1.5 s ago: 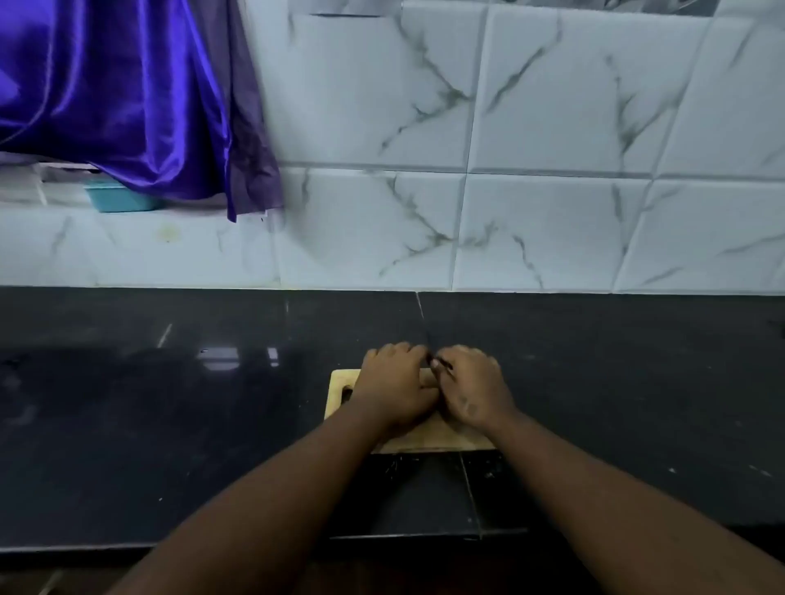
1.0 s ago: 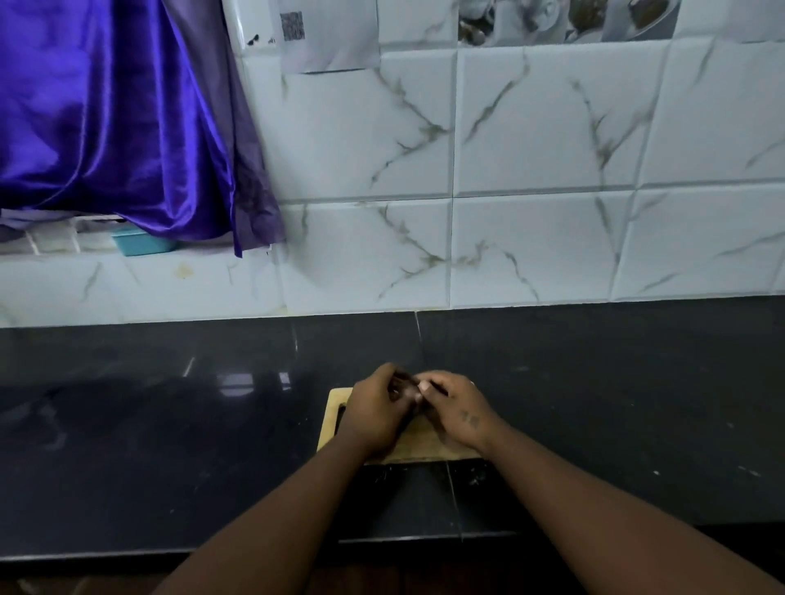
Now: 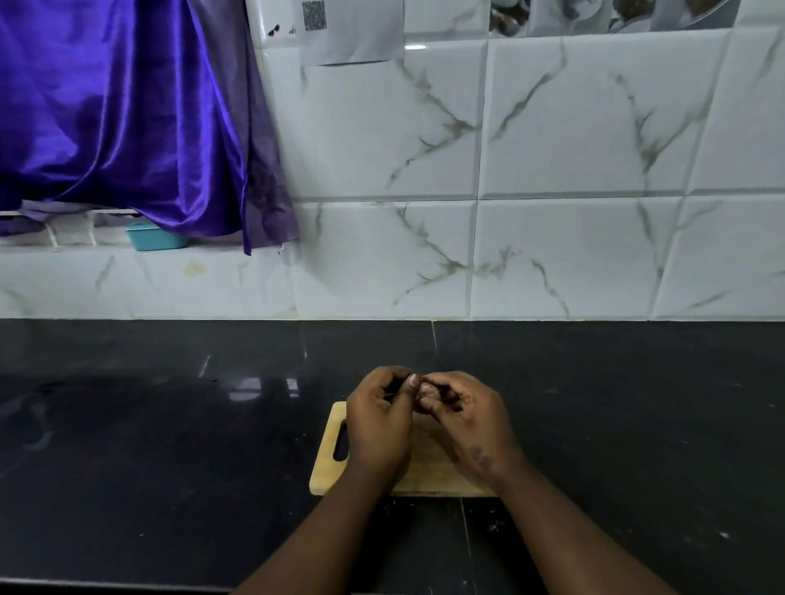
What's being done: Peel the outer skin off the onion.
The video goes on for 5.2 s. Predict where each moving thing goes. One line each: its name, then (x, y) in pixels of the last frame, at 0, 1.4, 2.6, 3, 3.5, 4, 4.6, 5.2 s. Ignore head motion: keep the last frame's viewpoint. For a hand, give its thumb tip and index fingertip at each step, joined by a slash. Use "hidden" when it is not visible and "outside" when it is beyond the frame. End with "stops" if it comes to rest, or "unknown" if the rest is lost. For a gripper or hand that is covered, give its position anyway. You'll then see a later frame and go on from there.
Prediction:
small red onion: (426, 393) (425, 391) (442, 380) (439, 390) (434, 399) (437, 401) (433, 395) (436, 382)
left hand: (410, 380)/(419, 382) (396, 376)/(404, 377) (408, 397)/(417, 397) (416, 396)/(427, 381) (419, 393)/(419, 394) (430, 395)/(422, 398) (413, 388)/(419, 388) (414, 410)/(421, 403)
right hand: (424, 397)/(420, 384) (432, 395)/(428, 373) (452, 388)/(446, 366) (442, 395)/(440, 375) (433, 405)/(433, 388) (430, 410)/(441, 398) (421, 415)/(433, 381) (435, 400)/(440, 360)

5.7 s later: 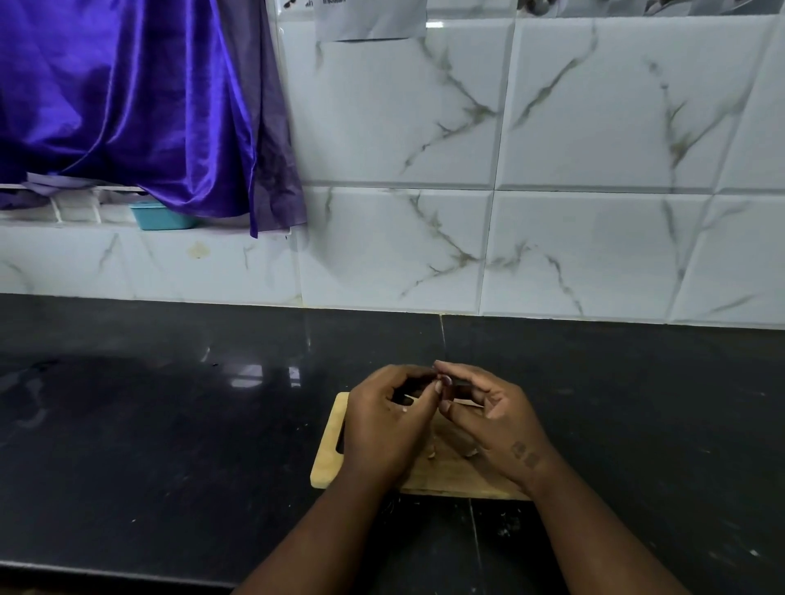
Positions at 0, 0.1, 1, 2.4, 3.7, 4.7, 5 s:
small red onion: (444, 386) (444, 387) (447, 387) (453, 382) (446, 389) (459, 378) (445, 390)
left hand: (435, 385)/(437, 371) (432, 387)/(436, 372) (432, 385)/(436, 377) (430, 384)/(432, 375) (420, 380)/(433, 378) (421, 408)/(428, 402) (422, 372)/(432, 377)
right hand: (441, 404)/(438, 364) (441, 406)/(436, 366) (442, 403)/(441, 363) (456, 386)/(454, 364) (453, 394)/(444, 369) (458, 388)/(461, 356) (446, 410)/(444, 374)

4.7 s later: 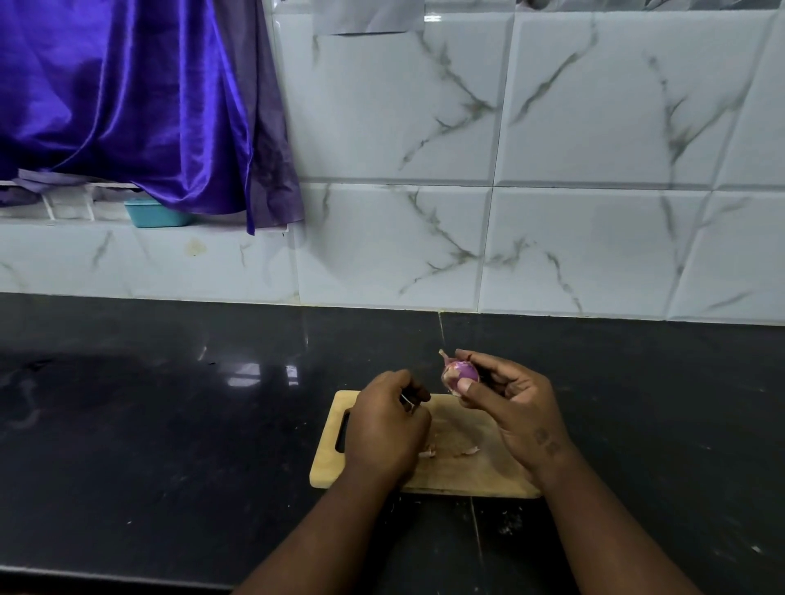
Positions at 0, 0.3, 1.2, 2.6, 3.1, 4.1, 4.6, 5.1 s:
small red onion: (460, 375) (446, 388) (452, 382) (449, 387) (448, 384) (449, 385) (447, 385) (465, 367)
left hand: (422, 406)/(428, 400) (422, 369)/(432, 375) (422, 397)/(433, 398) (437, 383)/(433, 380) (420, 382)/(422, 389) (431, 383)/(438, 382) (426, 380)/(433, 383) (442, 405)/(432, 409)
right hand: (459, 385)/(462, 354) (447, 407)/(444, 372) (451, 395)/(456, 364) (441, 406)/(453, 377) (447, 404)/(456, 371) (451, 403)/(451, 369) (451, 403)/(452, 368) (471, 376)/(467, 354)

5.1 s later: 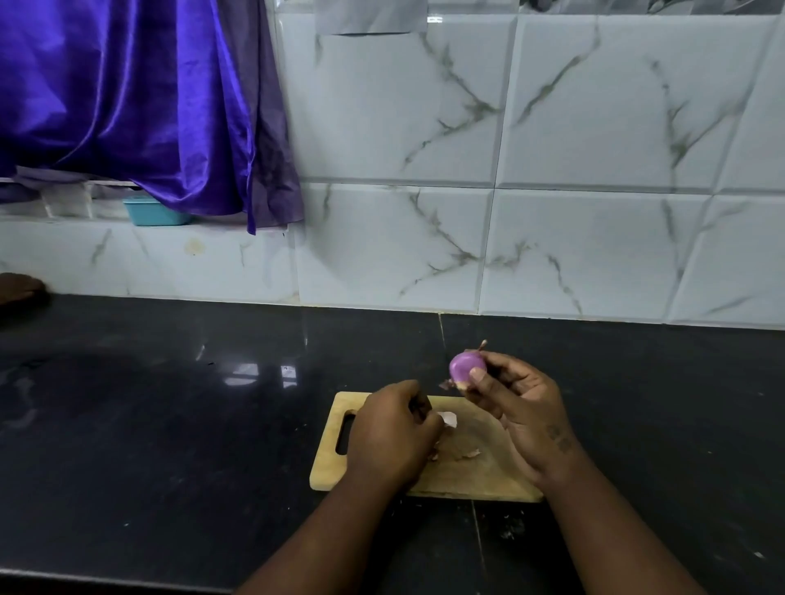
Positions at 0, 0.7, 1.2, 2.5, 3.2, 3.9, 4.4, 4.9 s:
small red onion: (467, 369) (460, 379) (466, 372) (459, 384) (455, 395) (458, 384) (460, 389) (457, 392)
left hand: (443, 407)/(433, 412) (445, 394)/(446, 377) (431, 382)/(436, 383) (429, 385)/(432, 387) (432, 388)/(441, 389) (424, 394)/(434, 391) (435, 404)/(441, 399) (439, 390)/(441, 394)
right hand: (474, 379)/(469, 356) (463, 389)/(460, 364) (468, 391)/(468, 359) (450, 399)/(465, 374) (446, 415)/(462, 388) (450, 406)/(460, 368) (452, 413)/(461, 366) (450, 417)/(460, 373)

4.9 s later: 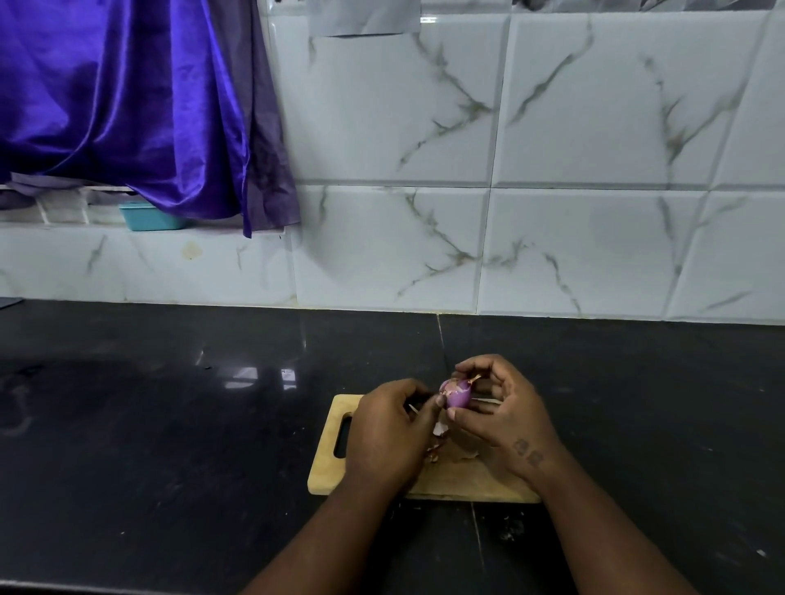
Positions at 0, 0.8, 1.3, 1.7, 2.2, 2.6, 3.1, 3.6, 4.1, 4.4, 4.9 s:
small red onion: (455, 393) (450, 391) (450, 390) (448, 393) (449, 390) (448, 394) (455, 376) (451, 386) (452, 379) (461, 372) (454, 379)
left hand: (437, 391)/(439, 395) (427, 391)/(437, 389) (430, 388)/(439, 393) (425, 388)/(434, 398) (427, 388)/(435, 388) (435, 393)/(437, 395) (424, 395)/(423, 405) (408, 374)/(428, 394) (430, 388)/(429, 403) (423, 396)/(419, 406) (425, 383)/(439, 398)
right hand: (448, 418)/(458, 374) (446, 418)/(455, 365) (446, 417)/(455, 365) (445, 416)/(453, 367) (445, 415)/(454, 367) (440, 416)/(449, 366) (449, 402)/(474, 349) (445, 411)/(463, 357) (450, 405)/(466, 358) (459, 393)/(471, 356) (453, 398)/(472, 352)

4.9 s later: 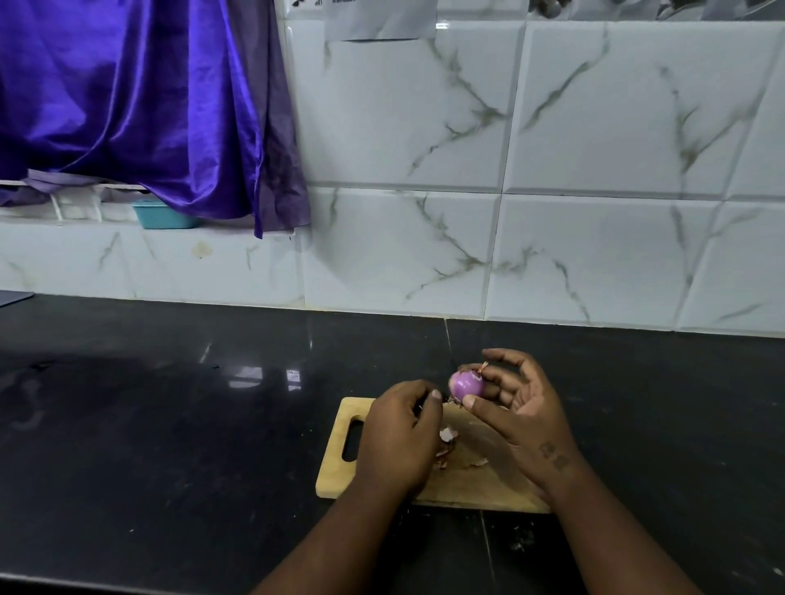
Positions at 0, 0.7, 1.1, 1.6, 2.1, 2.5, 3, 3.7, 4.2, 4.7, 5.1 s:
small red onion: (465, 385) (466, 384) (475, 378) (466, 386) (463, 386) (463, 387) (473, 379) (459, 399) stops
left hand: (435, 389)/(449, 404) (445, 398)/(447, 409) (456, 405)/(453, 405) (450, 400)/(451, 394) (426, 393)/(437, 397) (443, 394)/(448, 401) (428, 393)/(437, 410) (446, 396)/(448, 383) (425, 387)/(433, 389) (444, 399)/(449, 389) (438, 395)/(440, 402)
right hand: (464, 405)/(483, 358) (462, 402)/(484, 358) (472, 393)/(496, 354) (461, 400)/(485, 358) (463, 409)/(485, 357) (462, 410)/(482, 360) (471, 408)/(493, 355) (454, 424)/(464, 369) stops

